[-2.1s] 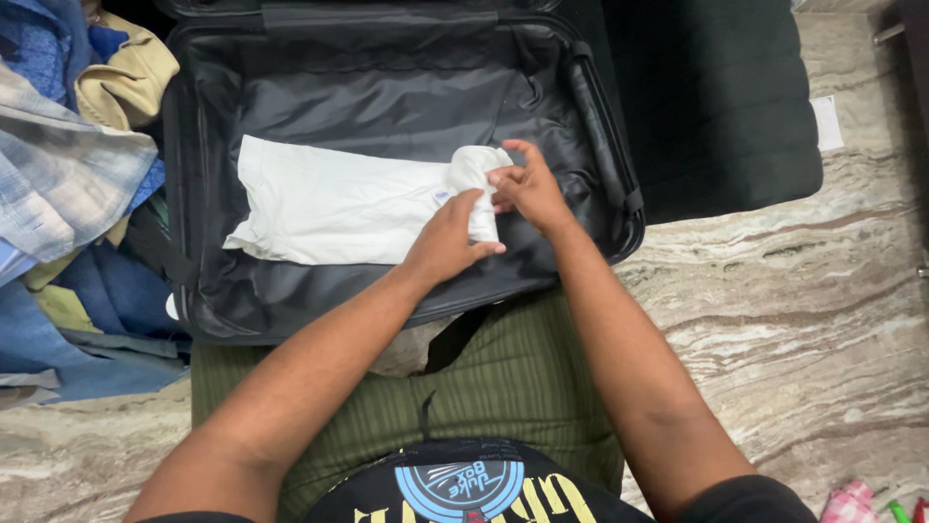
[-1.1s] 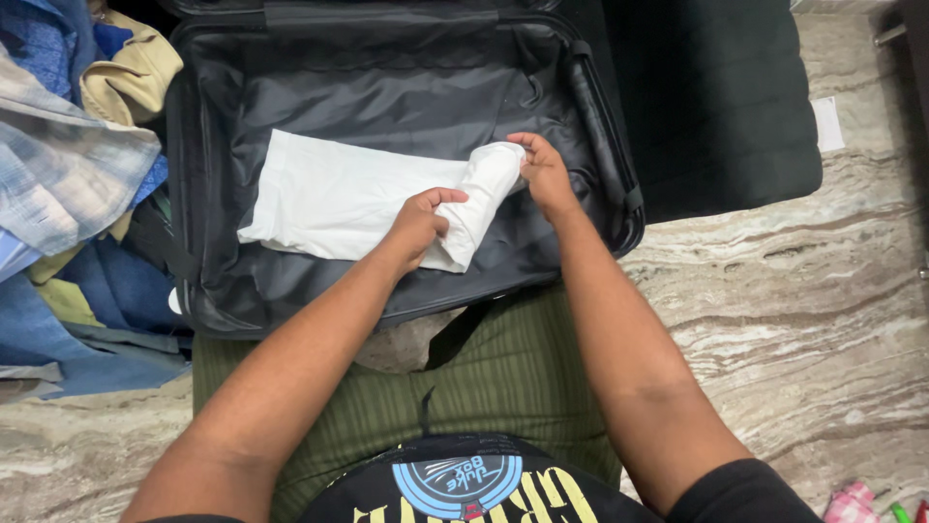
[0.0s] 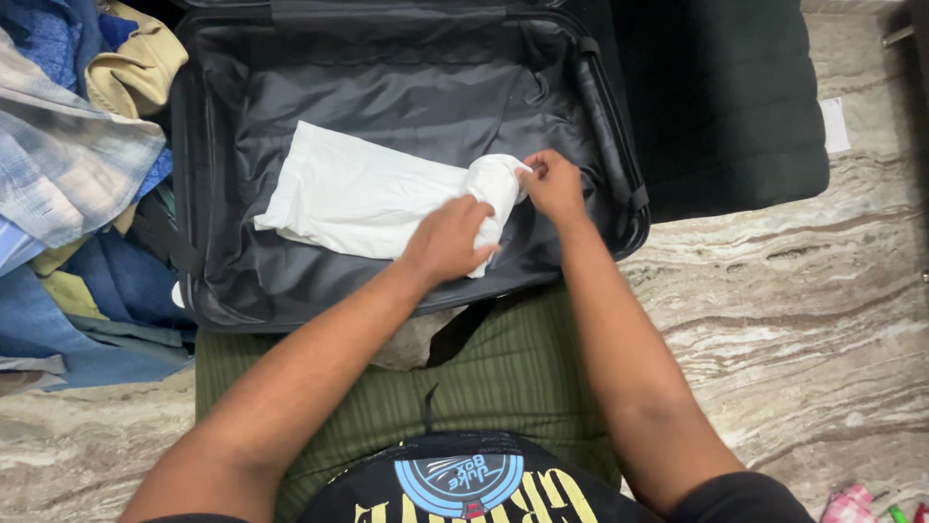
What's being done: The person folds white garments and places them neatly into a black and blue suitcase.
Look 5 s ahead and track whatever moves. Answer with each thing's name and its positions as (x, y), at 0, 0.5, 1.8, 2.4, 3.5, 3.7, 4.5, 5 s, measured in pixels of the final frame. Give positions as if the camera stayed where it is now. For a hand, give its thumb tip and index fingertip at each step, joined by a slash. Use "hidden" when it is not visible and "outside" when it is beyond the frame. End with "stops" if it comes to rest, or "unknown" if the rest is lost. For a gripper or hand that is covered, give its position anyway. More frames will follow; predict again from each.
white folded garment: (392, 199) (392, 197) (392, 195) (375, 201) (394, 63) (401, 18) (374, 185) (373, 180)
left hand: (489, 248)/(488, 215) (469, 244)/(478, 221) (465, 245)/(469, 223) (402, 266)/(420, 244) unknown
right hand: (524, 172)/(531, 160) (514, 183)/(511, 152) (525, 184)/(505, 152) (485, 225)/(471, 211) unknown

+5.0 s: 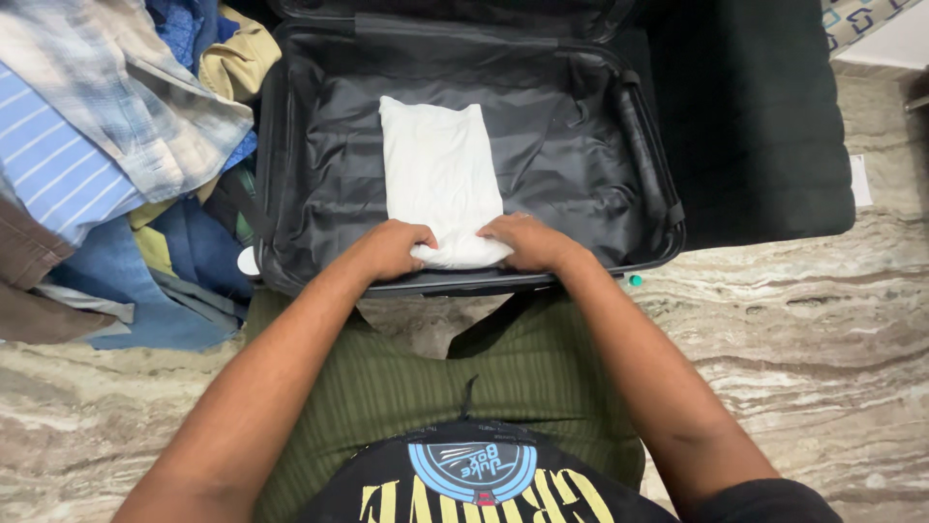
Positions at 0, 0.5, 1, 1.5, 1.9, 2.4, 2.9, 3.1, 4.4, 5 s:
white folded garment: (443, 186) (442, 195) (442, 193) (436, 184) (441, 185) (443, 185) (441, 187) (442, 188) (438, 203) (439, 206)
left hand: (419, 266)/(432, 244) (410, 254)/(426, 233) (389, 235)/(402, 220) (421, 246)/(427, 215) (419, 273)/(436, 236) (408, 255)/(434, 239) (404, 254)/(434, 238) (404, 252)/(435, 237) (415, 254)/(417, 231) (414, 252)/(411, 224)
right hand: (502, 262)/(479, 234) (498, 243)/(493, 232) (509, 223)/(507, 208) (484, 246)/(473, 214) (483, 266)/(465, 223) (490, 267)/(465, 226) (498, 254)/(469, 229) (496, 255)/(472, 229) (497, 229)/(494, 212) (495, 236)/(493, 200)

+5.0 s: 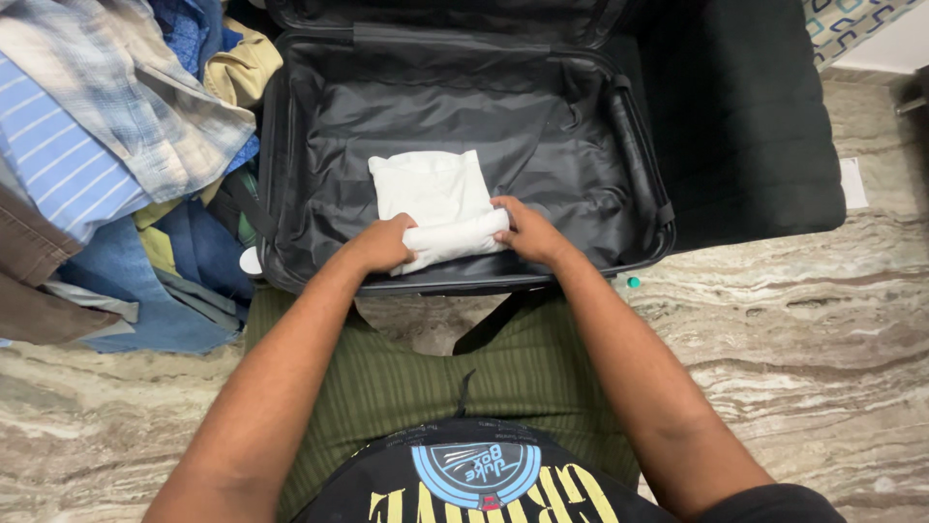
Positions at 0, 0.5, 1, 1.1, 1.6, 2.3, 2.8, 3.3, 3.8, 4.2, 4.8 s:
white folded garment: (438, 211) (443, 214) (439, 210) (438, 210) (442, 212) (440, 212) (443, 221) (445, 223) (450, 223) stops
left hand: (414, 256)/(411, 229) (411, 249)/(399, 218) (420, 272)/(429, 237) (419, 274)/(428, 239) (414, 265)/(426, 237) (400, 249)/(419, 242) (411, 253)/(421, 243) (413, 244)/(418, 233) (427, 260)/(419, 229) (425, 254)/(413, 224) (413, 247)/(404, 200)
right hand: (494, 239)/(492, 204) (499, 238)/(500, 211) (487, 257)/(476, 223) (487, 261)/(474, 223) (490, 264)/(477, 232) (496, 260)/(494, 249) (498, 262)/(488, 232) (496, 240)/(489, 230) (493, 241)/(492, 215) (498, 253)/(493, 212) (496, 241)/(504, 199)

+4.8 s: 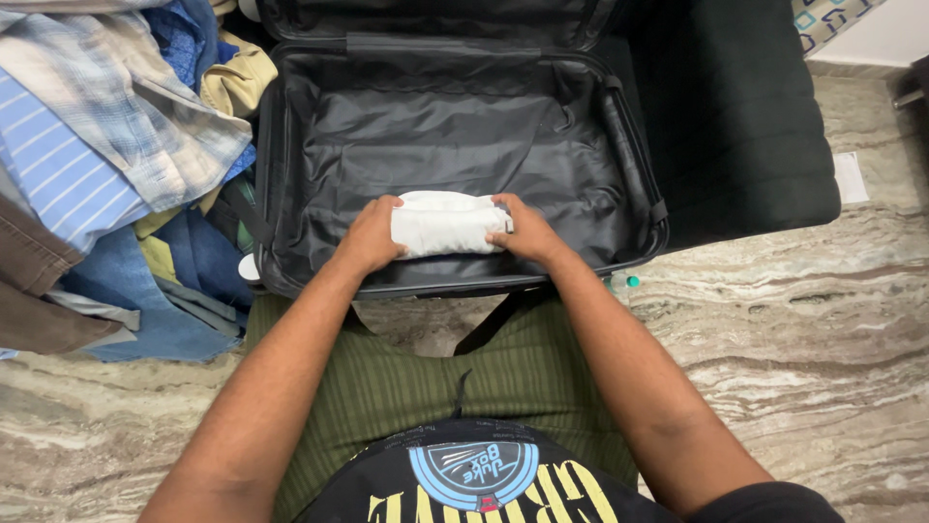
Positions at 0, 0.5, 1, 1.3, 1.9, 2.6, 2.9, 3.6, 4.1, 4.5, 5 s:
white folded garment: (447, 225) (449, 230) (446, 228) (447, 224) (448, 227) (451, 222) (447, 218) (456, 190) (547, 115) (538, 97) (529, 122)
left hand: (406, 248)/(396, 202) (405, 248)/(403, 209) (393, 222)/(398, 200) (397, 213)/(407, 182) (438, 273)/(447, 207) (415, 233)/(431, 203) (409, 224)/(427, 200) (408, 205)/(416, 179) (408, 206)/(416, 185) (411, 220)/(419, 197) (413, 225)/(418, 202)
right hand: (488, 240)/(495, 199) (493, 238)/(498, 196) (494, 235)/(499, 196) (494, 228)/(502, 186) (477, 275)/(462, 213) (477, 275)/(468, 208) (467, 267)/(466, 202) (511, 205)/(487, 181) (589, 120)/(582, 95) (587, 106)/(566, 80) (540, 148)/(535, 102)

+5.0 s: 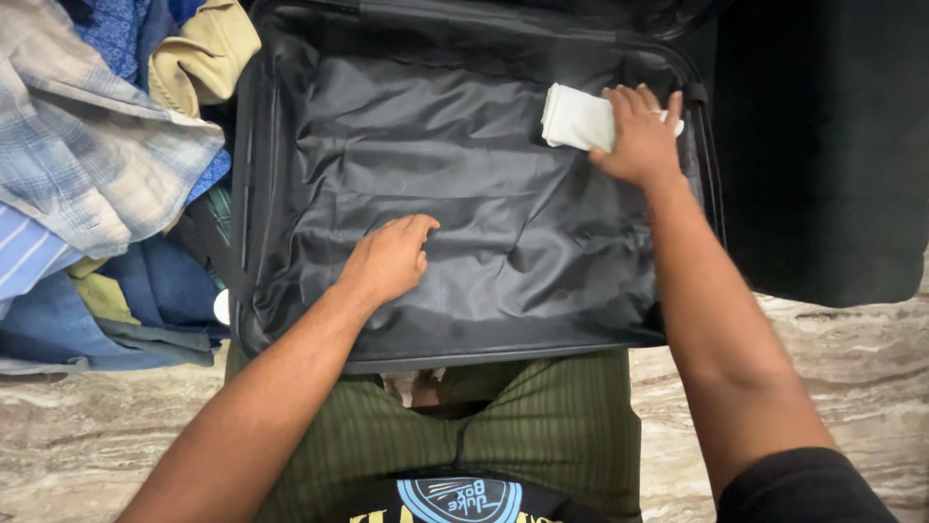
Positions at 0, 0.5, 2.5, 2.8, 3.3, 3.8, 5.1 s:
white folded garment: (595, 119) (603, 122) (643, 142) stops
white T-shirt: hidden hidden hidden hidden outside (179, 27) (478, 207)
left hand: (420, 255)/(431, 225) (420, 256)/(429, 227) outside outside (71, 145)/(67, 104) (388, 233)/(402, 212) (461, 256)/(447, 262)
right hand: (599, 154)/(610, 91) (598, 132)/(588, 109) (233, 266)/(161, 227) (233, 270)/(161, 223) (337, 234)/(313, 171) (388, 233)/(386, 193) (667, 272)/(665, 255)

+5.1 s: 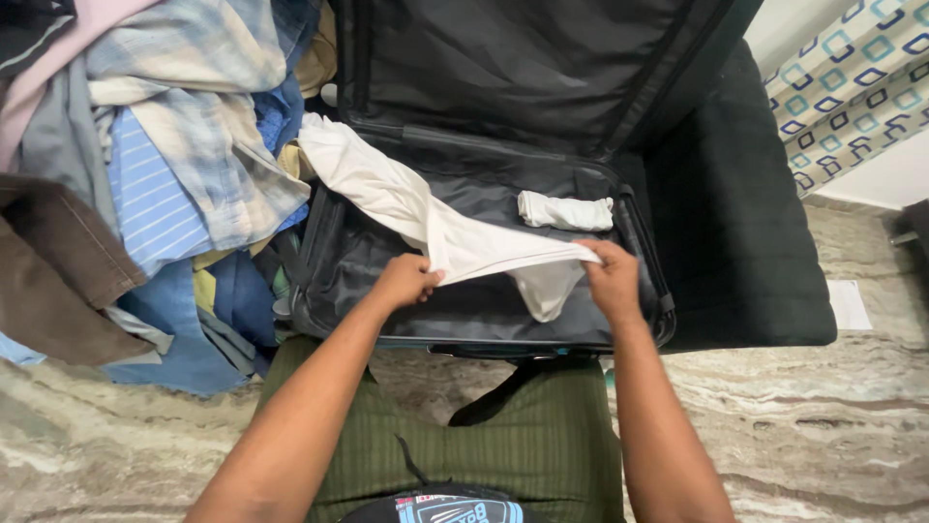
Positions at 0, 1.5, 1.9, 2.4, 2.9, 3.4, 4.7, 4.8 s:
white T-shirt: (450, 230) (508, 232) (504, 223) (489, 246) (475, 249) (531, 229) (520, 94) (504, 129)
left hand: (442, 275)/(432, 285) (399, 247)/(397, 239) (410, 243)/(404, 196) (446, 303)/(455, 275) (427, 253)/(426, 236) (367, 193)/(357, 180) (298, 88)/(319, 75) (311, 137)/(331, 120)
right hand: (582, 257)/(577, 243) (527, 274)/(535, 266) (519, 253)/(516, 250) (490, 308)/(484, 281) (581, 282)/(563, 253) (713, 214)/(707, 219) (742, 140)/(739, 140) (686, 203)/(682, 196)

